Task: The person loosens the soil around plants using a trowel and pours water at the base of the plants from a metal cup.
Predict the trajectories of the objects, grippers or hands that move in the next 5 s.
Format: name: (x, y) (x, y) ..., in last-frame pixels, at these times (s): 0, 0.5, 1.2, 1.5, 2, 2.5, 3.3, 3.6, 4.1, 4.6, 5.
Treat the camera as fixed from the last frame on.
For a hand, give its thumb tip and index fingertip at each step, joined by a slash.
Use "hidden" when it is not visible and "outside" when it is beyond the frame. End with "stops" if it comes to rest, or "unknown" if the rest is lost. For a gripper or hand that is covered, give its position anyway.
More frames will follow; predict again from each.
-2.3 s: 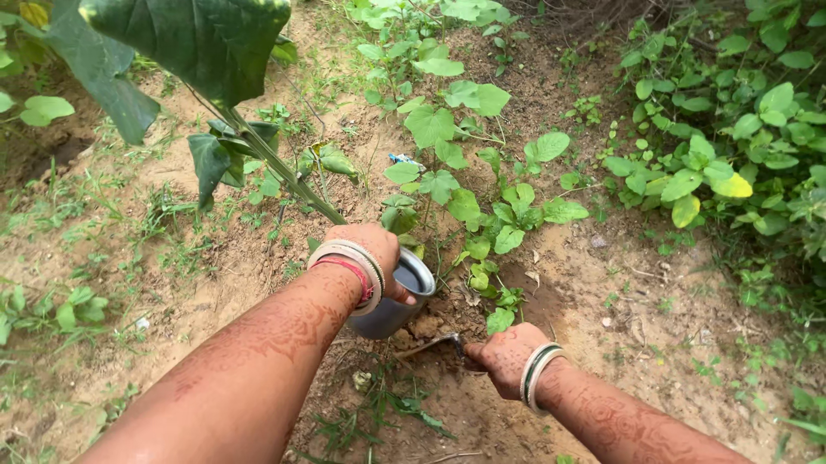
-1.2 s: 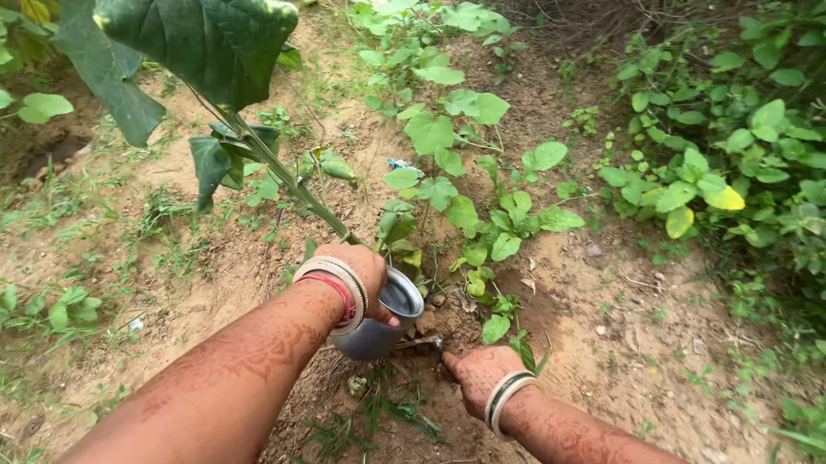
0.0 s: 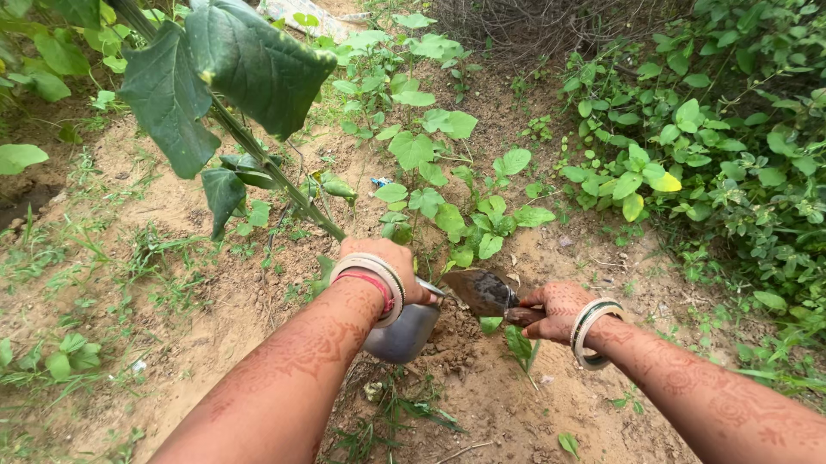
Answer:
metal cup: (401, 325) (400, 325) (399, 320) (396, 316) (395, 320) (405, 323) hidden hidden hidden hidden (443, 286)
hand trowel: (488, 294) (492, 297) (494, 295) (496, 297) (499, 292) (510, 290) (533, 276) (537, 278) (533, 281) (521, 284) (555, 279)
left hand: (439, 304)/(396, 277) (438, 302)/(394, 278) (425, 301)/(404, 263) (407, 278)/(400, 258) (414, 298)/(395, 264) (408, 285)/(404, 261) (404, 270)/(395, 259) (399, 270)/(393, 260) (400, 273)/(392, 253) (415, 268)/(405, 252) (429, 279)/(426, 268)
right hand: (528, 337)/(521, 312) (532, 336)/(526, 314) (535, 335)/(528, 311) (536, 336)/(531, 311) (540, 332)/(533, 308) (553, 330)/(546, 300) (569, 314)/(570, 302) (572, 316)/(572, 306) (567, 318)/(571, 303) (552, 321)/(554, 299) (584, 317)/(586, 311)

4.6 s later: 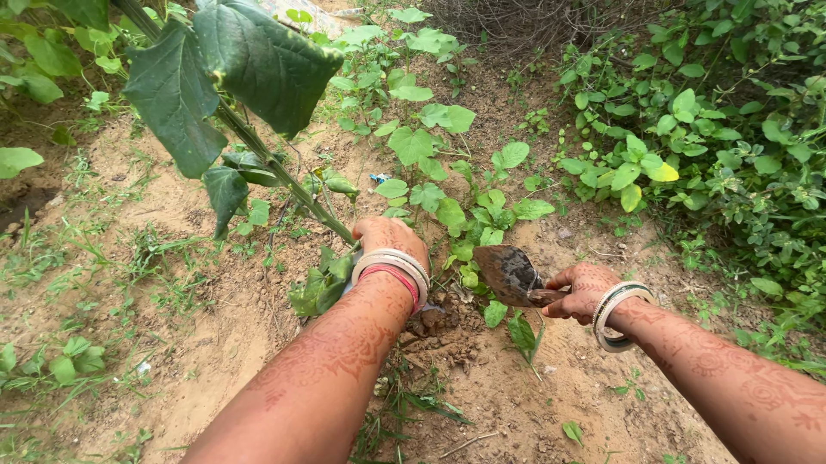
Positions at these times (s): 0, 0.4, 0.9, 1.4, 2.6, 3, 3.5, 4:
metal cup: hidden (437, 281) (516, 257) (519, 261) (523, 284) (510, 283) stops
hand trowel: (515, 277) (548, 272) (584, 280) (585, 303) (558, 302) (549, 322) (571, 302) (568, 353)
left hand: (408, 263)/(398, 246) (423, 273)/(419, 263) (498, 256)/(492, 247) (506, 271)/(501, 250) (509, 280)/(504, 271) (496, 279)/(492, 271) (499, 292)/(495, 276) (495, 280)/(491, 271)
right hand: (546, 313)/(547, 292) (576, 309)/(579, 303) (602, 315)/(607, 303) (576, 318)/(575, 323) (574, 336)/(572, 325) (580, 369)/(575, 346) (602, 344)/(597, 318) (625, 366)/(605, 356)

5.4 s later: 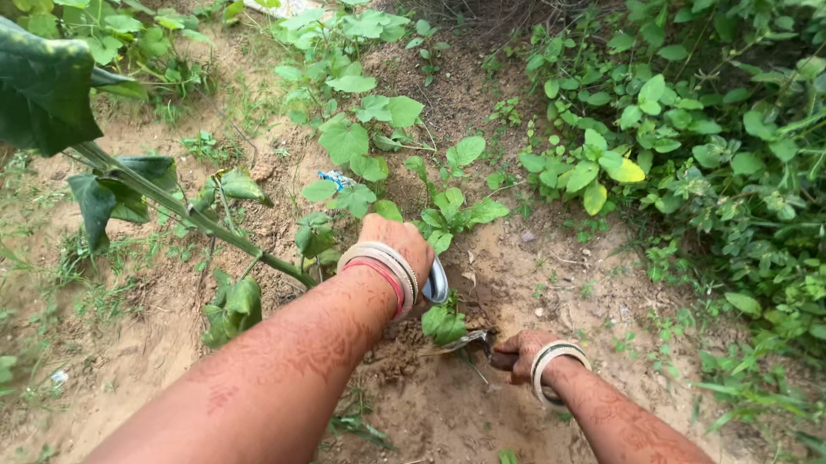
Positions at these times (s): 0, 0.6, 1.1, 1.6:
metal cup: (431, 281) (425, 252) (425, 261) (432, 275)
hand trowel: (469, 342) (526, 323) (522, 331) (494, 329)
left hand: (409, 285)/(409, 267) (420, 271)/(413, 229) (408, 279)/(414, 246) (416, 275)/(426, 265)
right hand: (509, 383)/(497, 350) (547, 364)/(544, 358) (514, 345)/(514, 352) (486, 364)/(491, 363)

